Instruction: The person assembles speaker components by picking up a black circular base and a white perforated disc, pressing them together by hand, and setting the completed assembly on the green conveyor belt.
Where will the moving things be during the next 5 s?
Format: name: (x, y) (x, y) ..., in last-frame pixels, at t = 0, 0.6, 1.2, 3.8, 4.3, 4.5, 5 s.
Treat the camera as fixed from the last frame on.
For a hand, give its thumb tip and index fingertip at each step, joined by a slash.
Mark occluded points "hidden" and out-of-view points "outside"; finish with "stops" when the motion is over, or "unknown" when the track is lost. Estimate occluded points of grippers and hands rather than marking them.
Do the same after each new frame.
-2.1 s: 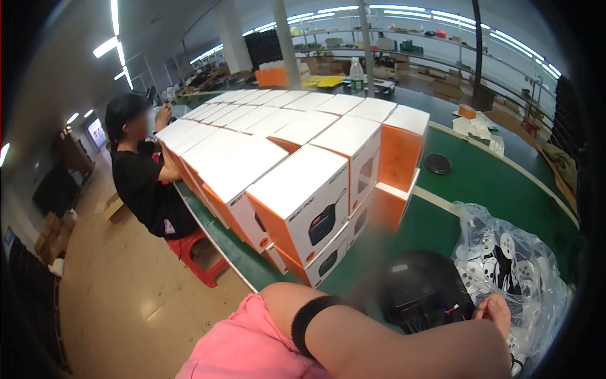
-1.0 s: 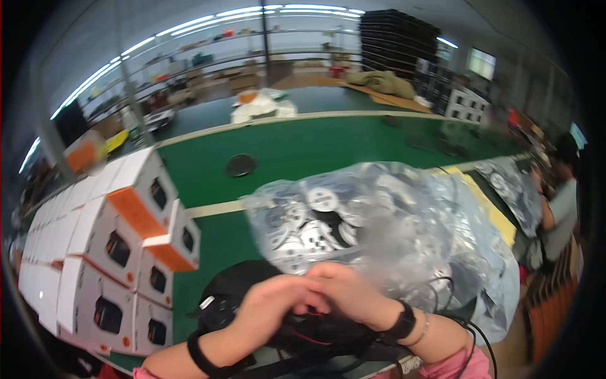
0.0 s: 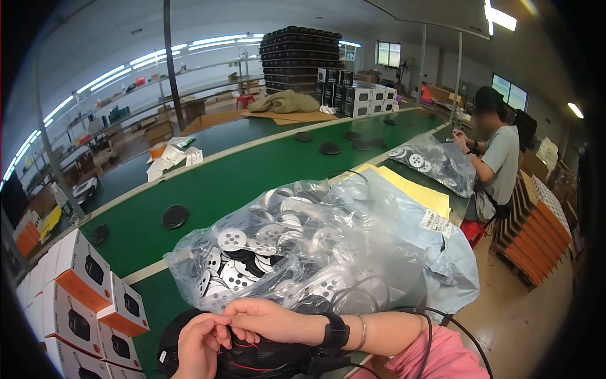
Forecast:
left hand: (205, 321)/(222, 322) (219, 322)/(225, 322) stops

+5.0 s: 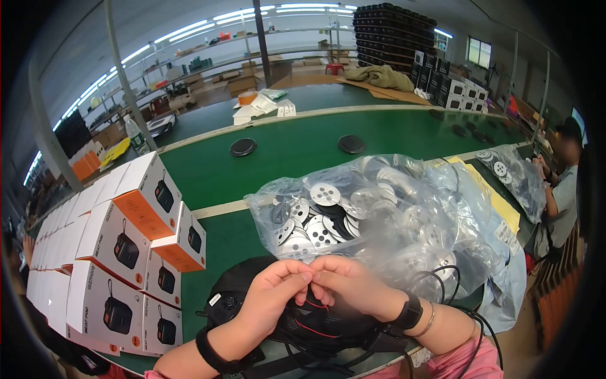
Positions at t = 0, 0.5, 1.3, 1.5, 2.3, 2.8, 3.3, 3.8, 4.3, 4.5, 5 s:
right hand: (316, 276)/(307, 281) (315, 274)/(309, 283) (311, 270)/(303, 275) (313, 270)/(304, 273) (315, 270)/(302, 259) (318, 273)/(302, 270) (317, 279)/(314, 287) (317, 281)/(315, 288) (318, 279)/(316, 289) (318, 281)/(316, 290) (316, 283)/(311, 288)

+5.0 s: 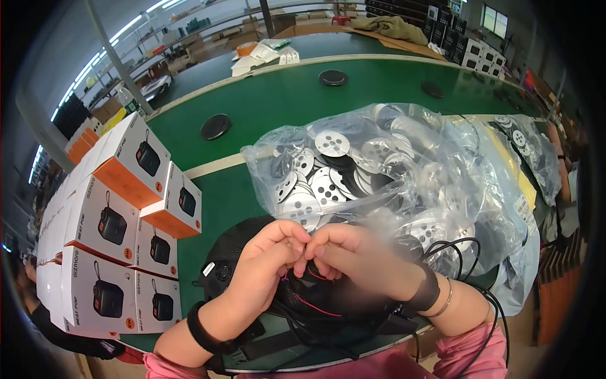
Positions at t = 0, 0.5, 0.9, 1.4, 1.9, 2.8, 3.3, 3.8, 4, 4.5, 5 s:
black round adhesive pad: hidden hidden (360, 219) (364, 219) (368, 189) (324, 228) (323, 228) (327, 228) (328, 233) (334, 240) (333, 238)
left hand: (297, 247)/(306, 238) (296, 240)/(310, 238) (349, 253)/(358, 231) (358, 219)/(358, 213) (343, 276)/(354, 250) (318, 255)/(324, 242) (315, 263)/(324, 249) (312, 255)/(319, 240) (316, 259)/(324, 244) (317, 260)/(325, 246) (322, 269)/(334, 253)
right hand: (320, 254)/(313, 259) (379, 210)/(381, 208) (364, 227)/(372, 213) (358, 235)/(366, 216) (370, 207)/(381, 198) (336, 256)/(331, 244) (335, 259)/(333, 250) (335, 261)/(330, 252) (337, 261)/(335, 257) (337, 259)/(332, 255) (339, 263)/(338, 261)

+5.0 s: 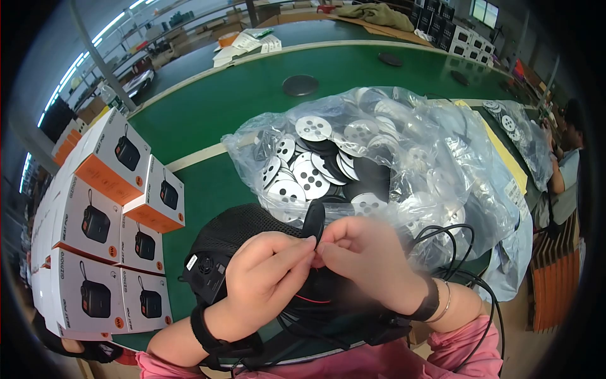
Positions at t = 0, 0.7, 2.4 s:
black round adhesive pad: (313, 224) (300, 240) (244, 218)
left hand: (303, 257)/(314, 240) (278, 245)/(285, 234) (228, 202)/(245, 190)
right hand: (321, 250)/(320, 248) (323, 261)/(318, 253) (434, 310)/(430, 313)

